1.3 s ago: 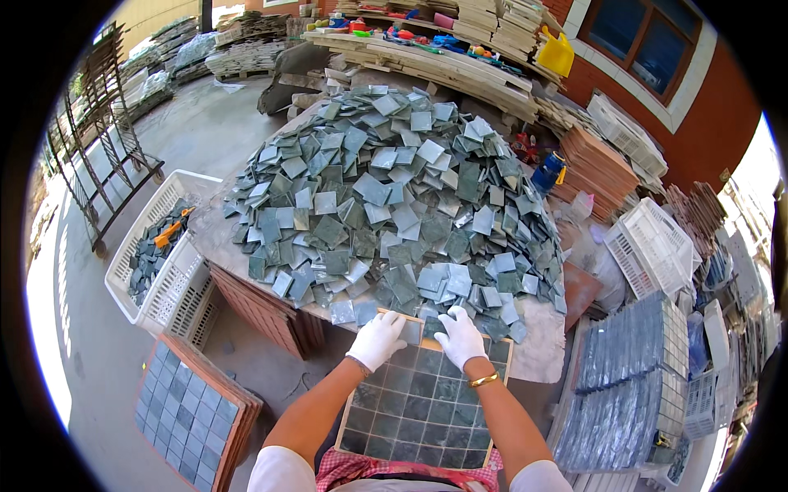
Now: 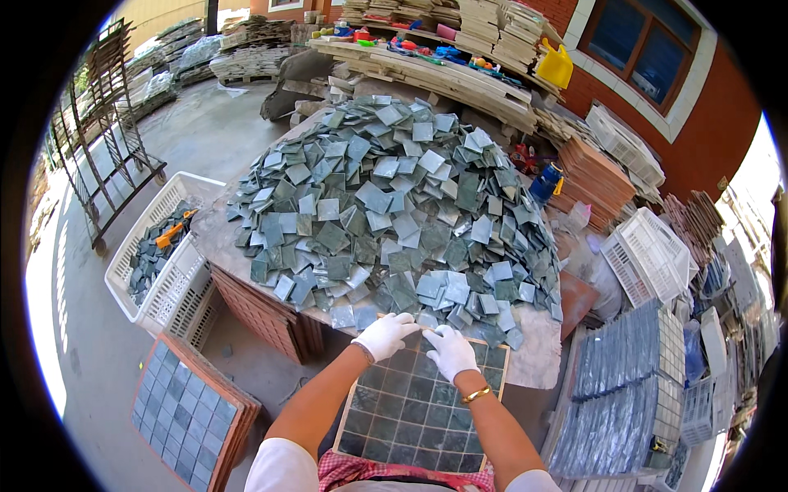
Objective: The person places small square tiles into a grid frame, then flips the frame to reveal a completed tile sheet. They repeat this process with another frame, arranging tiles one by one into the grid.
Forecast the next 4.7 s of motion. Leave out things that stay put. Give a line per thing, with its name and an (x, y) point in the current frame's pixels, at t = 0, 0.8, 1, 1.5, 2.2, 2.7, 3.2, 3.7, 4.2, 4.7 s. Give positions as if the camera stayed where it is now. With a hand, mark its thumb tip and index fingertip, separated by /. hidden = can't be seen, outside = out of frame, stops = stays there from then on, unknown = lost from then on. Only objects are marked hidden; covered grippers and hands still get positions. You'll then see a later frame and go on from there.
dark green square tile: hidden (369, 318) (371, 314) (390, 327) (382, 326) (386, 330) stops
left hand: (403, 347)/(418, 327) (370, 334)/(364, 304) (372, 327)/(364, 305) (369, 322)/(386, 325) (376, 314)/(377, 312) (378, 329)/(386, 316) (419, 373)/(410, 341) (416, 371)/(406, 336) (426, 377)/(424, 344) (381, 418)/(378, 384)
right hand: (429, 354)/(427, 333) (419, 344)/(439, 315) (422, 344)/(441, 321) (420, 345)/(435, 328) (423, 346)/(437, 329) (422, 347)/(436, 329) (441, 364)/(448, 346) (433, 376)/(446, 343) (452, 378)/(474, 349) (380, 379)/(384, 350)

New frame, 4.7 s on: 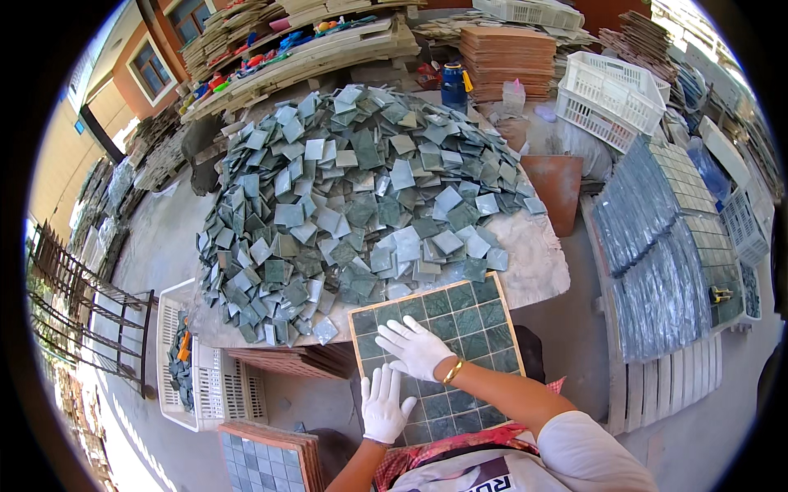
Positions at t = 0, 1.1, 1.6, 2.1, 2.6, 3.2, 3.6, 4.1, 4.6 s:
blue-grey tile piece: hidden (340, 370) hidden hidden hidden (355, 389) hidden hidden hidden
left hand: (414, 400)/(393, 371) (399, 434)/(391, 418) (360, 401)/(368, 395) (388, 374)/(387, 374) (397, 381)/(390, 381) (360, 387)/(357, 390) (186, 369)/(189, 362) (428, 434)/(412, 404) (443, 405)/(424, 375)
right hand: (392, 366)/(380, 338) (415, 420)/(396, 389) (416, 346)/(396, 309) (420, 360)/(401, 321) (409, 362)/(412, 325) (421, 357)/(402, 321) (400, 344)/(385, 311) (464, 400)/(455, 366) (456, 427)/(453, 394)

